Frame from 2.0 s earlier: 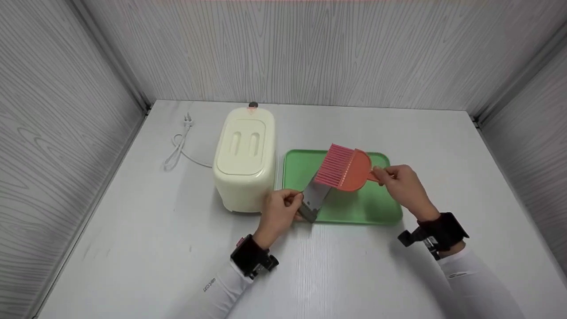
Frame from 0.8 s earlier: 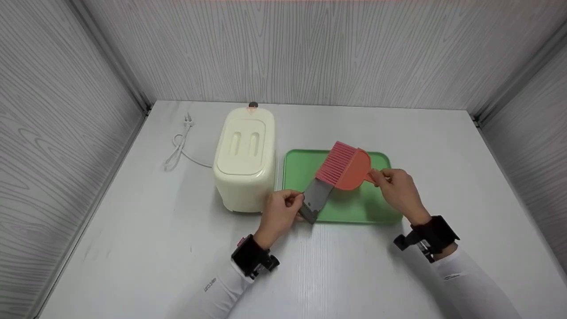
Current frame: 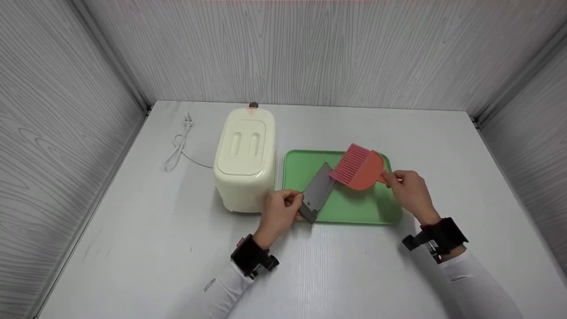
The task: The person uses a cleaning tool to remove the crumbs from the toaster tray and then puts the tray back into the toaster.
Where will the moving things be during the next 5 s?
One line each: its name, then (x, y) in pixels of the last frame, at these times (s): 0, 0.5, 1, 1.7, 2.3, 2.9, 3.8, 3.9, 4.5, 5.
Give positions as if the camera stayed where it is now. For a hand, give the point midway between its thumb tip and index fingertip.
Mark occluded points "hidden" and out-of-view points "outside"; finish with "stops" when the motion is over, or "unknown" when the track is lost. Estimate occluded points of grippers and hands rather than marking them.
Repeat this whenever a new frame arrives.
orange hand brush with pink bristles: (364, 170) (372, 173) (377, 168) (355, 185) (346, 192) (352, 191) (361, 181) (362, 180) (366, 174) (371, 168)
right hand: (380, 176) (389, 176) (395, 174) (376, 189) (364, 195) (372, 195) (378, 186) (380, 186) (381, 182) (385, 176)

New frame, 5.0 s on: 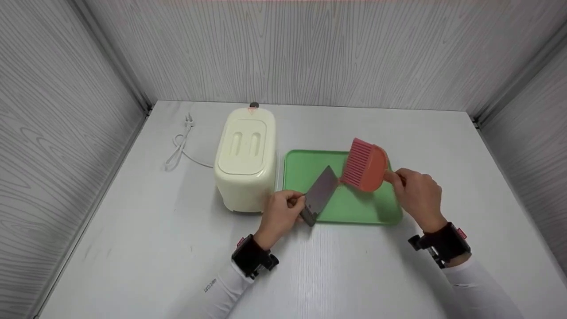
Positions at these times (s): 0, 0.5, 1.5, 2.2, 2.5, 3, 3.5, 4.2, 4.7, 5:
orange hand brush with pink bristles: (371, 167) (367, 163) (359, 171) (368, 166) (365, 172) (361, 175) (363, 171) (367, 168) (370, 167) (365, 163)

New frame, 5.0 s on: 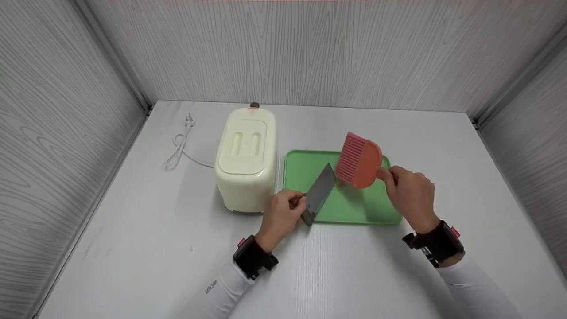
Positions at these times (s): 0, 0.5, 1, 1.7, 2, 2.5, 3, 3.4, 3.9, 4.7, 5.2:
orange hand brush with pink bristles: (365, 163) (360, 167) (359, 170) (368, 166) (365, 169) (360, 172) (364, 169) (374, 167) (383, 168) (392, 174) (408, 172)
left hand: (302, 194) (302, 195) (302, 196) (302, 195) (301, 195) (301, 195) (302, 195) (300, 194) (300, 194) (295, 196) (289, 201)
right hand: (381, 175) (376, 180) (375, 180) (384, 177) (380, 180) (375, 184) (380, 182) (389, 179) (399, 181) (406, 189) (421, 187)

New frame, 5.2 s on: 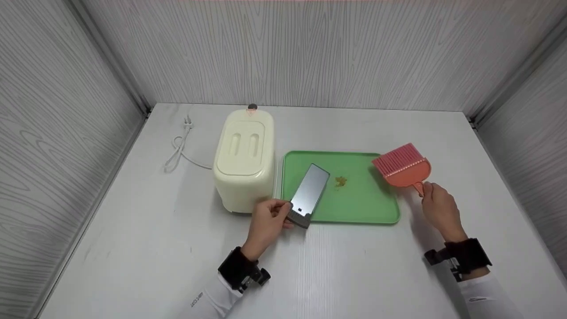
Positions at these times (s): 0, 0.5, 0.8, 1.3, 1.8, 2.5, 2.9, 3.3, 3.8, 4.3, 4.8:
orange hand brush with pink bristles: (406, 171) (418, 169) (423, 172) (421, 176) stops
right hand: (419, 186) (431, 185) (433, 185) (433, 189) (433, 192) (433, 197) (433, 195) (418, 190) (392, 196) (360, 206) (330, 216)

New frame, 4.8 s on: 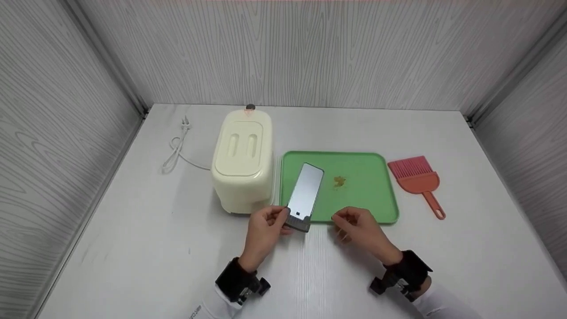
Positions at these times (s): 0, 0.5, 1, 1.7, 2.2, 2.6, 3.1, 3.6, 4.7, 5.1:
gray metal toaster crumb tray: (305, 197) (304, 195) (305, 194) (305, 197) (299, 207) (294, 216) (286, 226) (279, 240) (267, 254) (259, 256)
left hand: (285, 206) (287, 207) (288, 208) (286, 205) (276, 201) (258, 192) (247, 186) (242, 179) stops
right hand: (329, 216) (309, 219) (302, 219) (304, 224) (301, 235) (297, 244) (291, 255) (283, 269) (275, 285) (267, 286)

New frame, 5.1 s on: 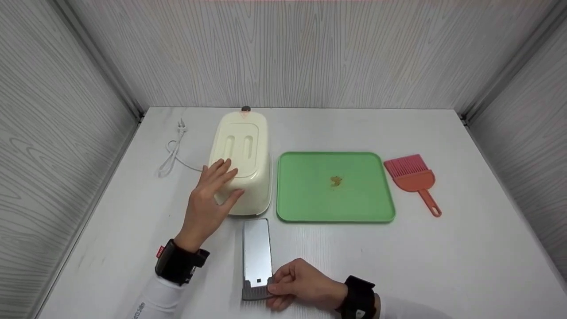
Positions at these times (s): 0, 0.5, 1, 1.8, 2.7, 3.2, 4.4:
gray metal toaster crumb tray: (257, 257) (249, 258) (244, 254) (241, 250) (240, 244) (240, 240) (240, 233)
right hand: (265, 286) (255, 287) (251, 285) (246, 280) (243, 273) (241, 267) (243, 253)

